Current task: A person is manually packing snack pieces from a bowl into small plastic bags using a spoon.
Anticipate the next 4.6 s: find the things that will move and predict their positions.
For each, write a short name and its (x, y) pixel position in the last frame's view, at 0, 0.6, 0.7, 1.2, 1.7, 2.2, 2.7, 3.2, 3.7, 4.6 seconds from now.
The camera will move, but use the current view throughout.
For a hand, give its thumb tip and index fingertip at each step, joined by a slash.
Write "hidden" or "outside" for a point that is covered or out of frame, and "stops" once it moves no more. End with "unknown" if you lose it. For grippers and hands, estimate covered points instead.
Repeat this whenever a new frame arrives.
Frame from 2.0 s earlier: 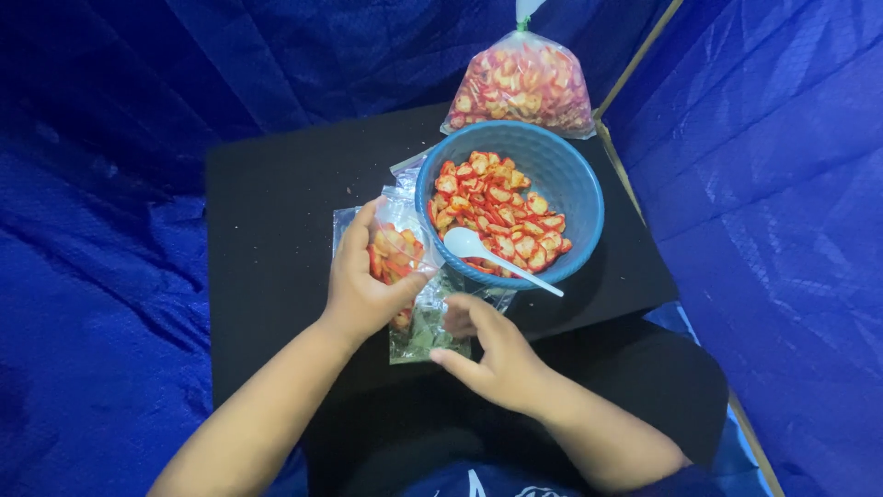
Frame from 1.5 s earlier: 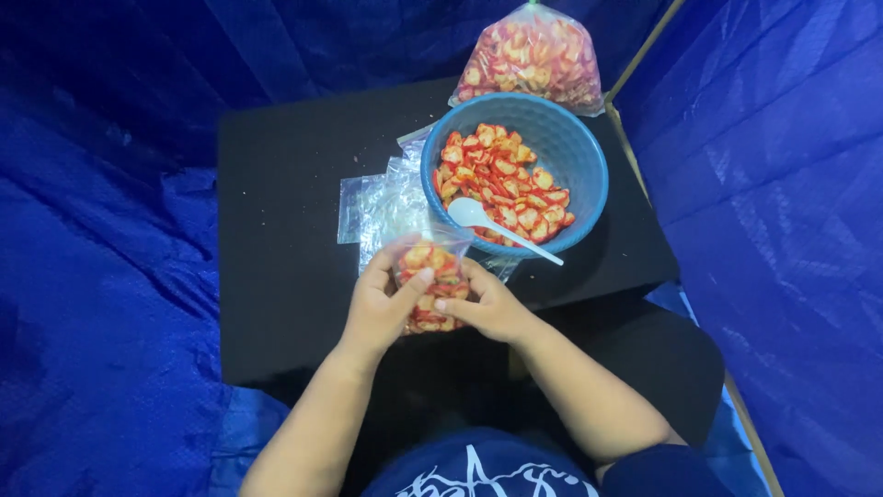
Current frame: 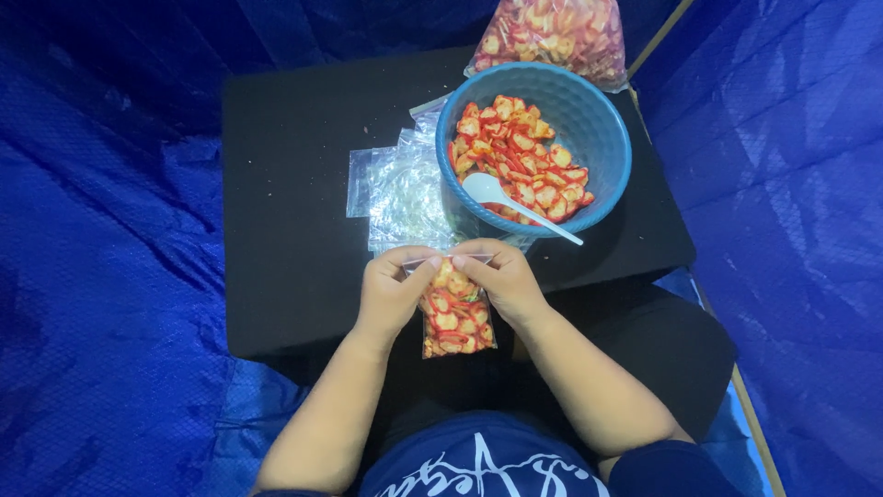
small clear zip bag of snacks: (455, 306) (454, 308) (454, 305) (444, 311) (445, 305) (442, 302) (435, 281) (434, 291) (434, 273) (442, 285)
left hand: (436, 262)/(438, 256) (436, 262)/(437, 247) (443, 276)/(432, 233) (432, 280)/(400, 210) (454, 295)/(423, 215) (447, 285)/(418, 215) (407, 255)/(382, 209) (406, 254)/(418, 245) (442, 288)/(437, 249) (451, 293)/(454, 268)
right hand: (457, 256)/(448, 252) (460, 269)/(457, 264) (462, 261)/(460, 259) (463, 265)/(454, 265) (474, 250)/(465, 250) (464, 269)/(460, 263) (460, 280)/(458, 232) (457, 270)/(453, 228) (459, 292)/(458, 235) (476, 287)/(477, 230)

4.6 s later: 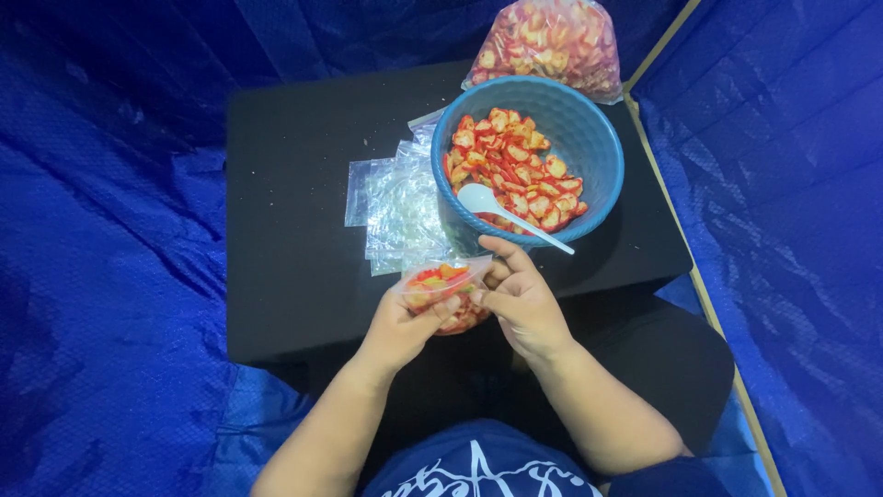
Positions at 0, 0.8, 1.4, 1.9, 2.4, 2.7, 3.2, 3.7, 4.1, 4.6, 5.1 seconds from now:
small clear zip bag of snacks: (446, 294) (452, 308) (452, 306) (462, 315) (465, 313) (460, 323) (443, 300) (450, 297) (443, 286) (442, 293) (444, 298)
left hand: (454, 303)/(458, 278) (443, 286)/(454, 269) (428, 276)/(441, 267) (457, 312)/(455, 278) (444, 299)/(446, 281) (436, 290)/(436, 272) (405, 270)/(416, 263) (421, 279)/(433, 260) (410, 272)/(413, 249) (426, 278)/(412, 272) (422, 278)/(416, 270)
right hand: (479, 297)/(480, 240) (466, 294)/(463, 268) (476, 285)/(467, 271) (483, 281)/(476, 279) (481, 285)/(474, 281) (479, 285)/(469, 280) (472, 308)/(463, 287) (480, 279)/(466, 267) (458, 321)/(445, 286) (453, 313)/(442, 285) (452, 313)/(440, 283)

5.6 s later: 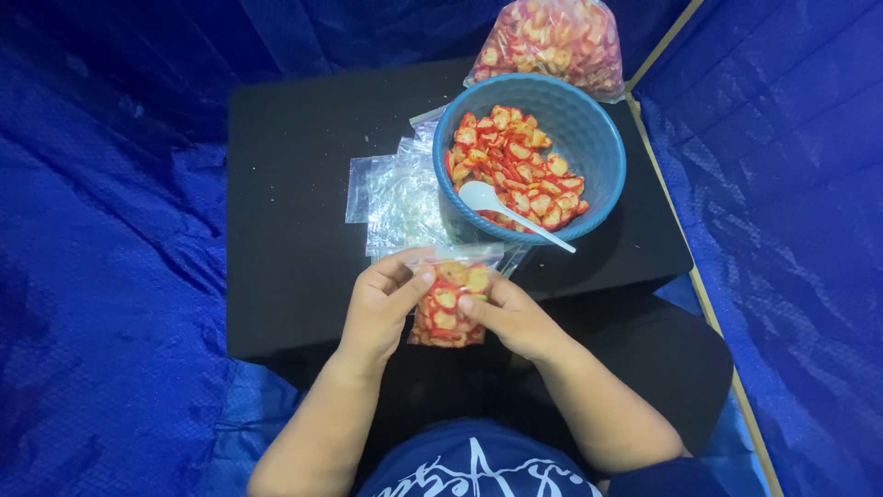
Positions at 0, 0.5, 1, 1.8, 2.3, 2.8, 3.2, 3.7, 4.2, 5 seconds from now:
small clear zip bag of snacks: (451, 297) (456, 302) (464, 311) (470, 322) (471, 326) (466, 320) (459, 309) (449, 296) stops
left hand: (427, 274)/(434, 254) (444, 284)/(450, 264) (450, 286)/(456, 273) (460, 287)/(463, 280) (461, 290)/(464, 287) (460, 282)/(463, 278) (450, 268)/(452, 263) (435, 257)/(439, 250) (435, 256)/(436, 249) (429, 261)/(429, 252)
right hand: (465, 301)/(451, 274) (489, 272)/(469, 267) (484, 276)/(470, 271) (482, 284)/(473, 279) (481, 287)/(473, 284) (479, 281)/(470, 278) (468, 268)/(463, 266) (465, 251)/(455, 249) (461, 251)/(453, 249) (459, 273)/(450, 261)

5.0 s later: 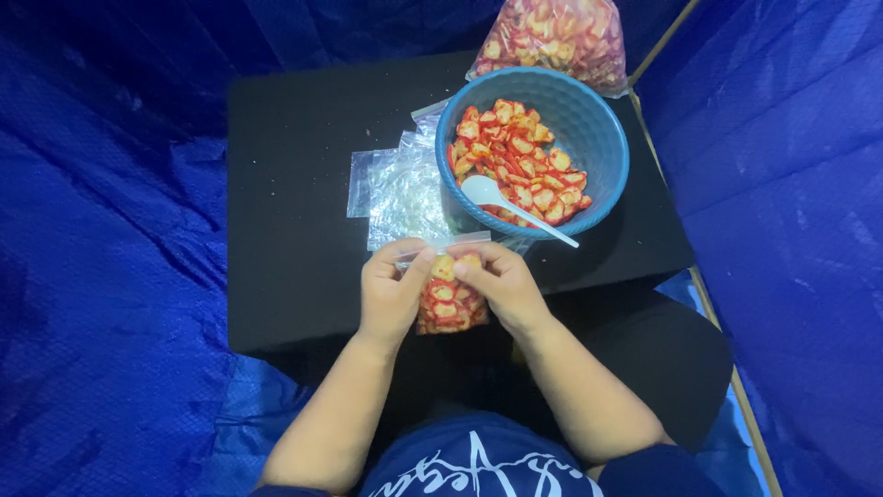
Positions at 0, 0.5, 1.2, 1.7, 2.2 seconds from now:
small clear zip bag of snacks: (448, 287) (452, 299) (445, 255) (442, 248) (420, 236)
left hand: (432, 256)/(431, 247) (385, 265)/(435, 301) (436, 278)/(438, 249) (434, 262)/(435, 229) (418, 258)/(398, 207)
right hand: (461, 268)/(452, 256) (472, 329)/(457, 321) (466, 289)/(463, 244) (470, 274)/(458, 239) (452, 287)/(453, 237)

